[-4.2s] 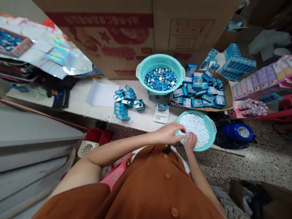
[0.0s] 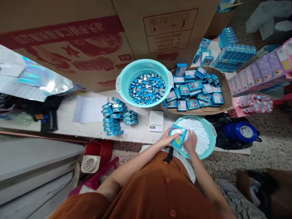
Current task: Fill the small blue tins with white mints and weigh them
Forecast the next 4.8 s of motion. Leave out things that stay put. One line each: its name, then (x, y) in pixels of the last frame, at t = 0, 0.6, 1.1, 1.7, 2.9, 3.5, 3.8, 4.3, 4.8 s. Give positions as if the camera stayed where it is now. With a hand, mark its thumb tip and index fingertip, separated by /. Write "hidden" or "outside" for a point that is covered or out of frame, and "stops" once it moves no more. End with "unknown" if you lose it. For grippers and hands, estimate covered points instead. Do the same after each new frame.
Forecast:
small blue tin: (178, 136) (179, 135) (181, 137) (189, 139) (193, 141) stops
handful of white mints: hidden (190, 132) (196, 134) (205, 138) stops
left hand: (180, 135)/(178, 131) (181, 138)/(177, 129) (181, 140)/(178, 131) (187, 140)/(187, 133) (187, 139)/(190, 134) (189, 143)/(192, 136) (187, 143)/(192, 137) (190, 144)/(193, 136) (190, 143)/(193, 135)
right hand: (183, 137)/(190, 130) (188, 129)/(189, 130) unknown

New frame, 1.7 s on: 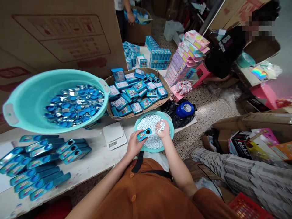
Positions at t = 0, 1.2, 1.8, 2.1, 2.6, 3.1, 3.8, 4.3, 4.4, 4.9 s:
small blue tin: (144, 135) (150, 134) (150, 135) (149, 136) (149, 135) (150, 135) (149, 132) (149, 131) stops
left hand: (146, 137)/(145, 130) (147, 136)/(149, 130) (149, 138)/(149, 130) (148, 139)/(149, 132) (150, 139)/(150, 130) (151, 137)/(151, 129) (153, 134)/(150, 127) (153, 133)/(152, 125) stops

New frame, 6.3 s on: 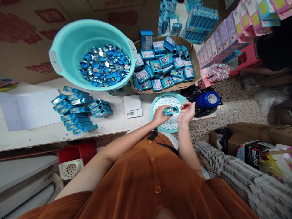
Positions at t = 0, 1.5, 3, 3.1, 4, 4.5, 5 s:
small blue tin: (171, 111) (163, 114) (171, 115) (170, 114) (173, 115) (174, 116) (174, 113)
left hand: (172, 115)/(172, 108) (164, 118)/(166, 111) (171, 119)/(173, 111) (171, 119)/(173, 111) (174, 119)/(176, 113) stops
right hand: (195, 103)/(186, 104) (185, 103)/(182, 106) (194, 104)/(185, 112) (195, 105)/(186, 112) (196, 104)/(188, 111) (194, 105)/(184, 111) (192, 105)/(181, 107)

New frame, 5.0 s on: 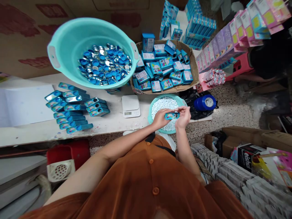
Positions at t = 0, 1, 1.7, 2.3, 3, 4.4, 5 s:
small blue tin: (172, 116) (126, 103) stops
left hand: (171, 120)/(174, 113) (129, 105)/(125, 100) (121, 137)/(118, 133) (123, 130)/(121, 127) (117, 133)/(116, 130) (84, 157)/(86, 156) (82, 159)/(84, 158)
right hand: (189, 108)/(179, 109) (182, 115)/(175, 118) (172, 113)/(167, 117) (166, 116)/(166, 117) (163, 113)/(164, 117) (139, 90)/(135, 95) (135, 90)/(130, 96)

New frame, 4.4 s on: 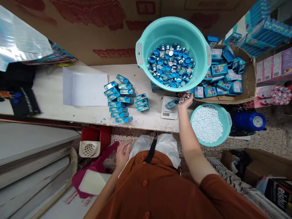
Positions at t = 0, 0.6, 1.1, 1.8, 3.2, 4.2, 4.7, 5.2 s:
right hand: (194, 94)/(188, 98) (191, 93)/(183, 98) (190, 95)/(182, 99) (197, 121)/(201, 121) (194, 94)/(189, 97) (190, 92)/(181, 96) (188, 94)/(179, 98) (205, 113)/(199, 114)

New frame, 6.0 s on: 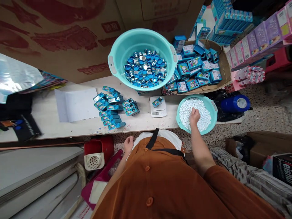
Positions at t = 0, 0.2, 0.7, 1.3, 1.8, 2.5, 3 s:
few white mints: hidden (194, 110) (173, 99) (165, 96) (163, 95) (164, 96) hidden
left hand: (132, 136)/(133, 137) (132, 137)/(133, 138) (131, 140)/(132, 141) (131, 143)/(133, 145) stops
right hand: (194, 108)/(193, 112) (197, 104)/(195, 109) (176, 94)/(174, 97) (172, 90)/(168, 95) (171, 88)/(166, 94) (171, 88)/(167, 94) (168, 89)/(163, 95)

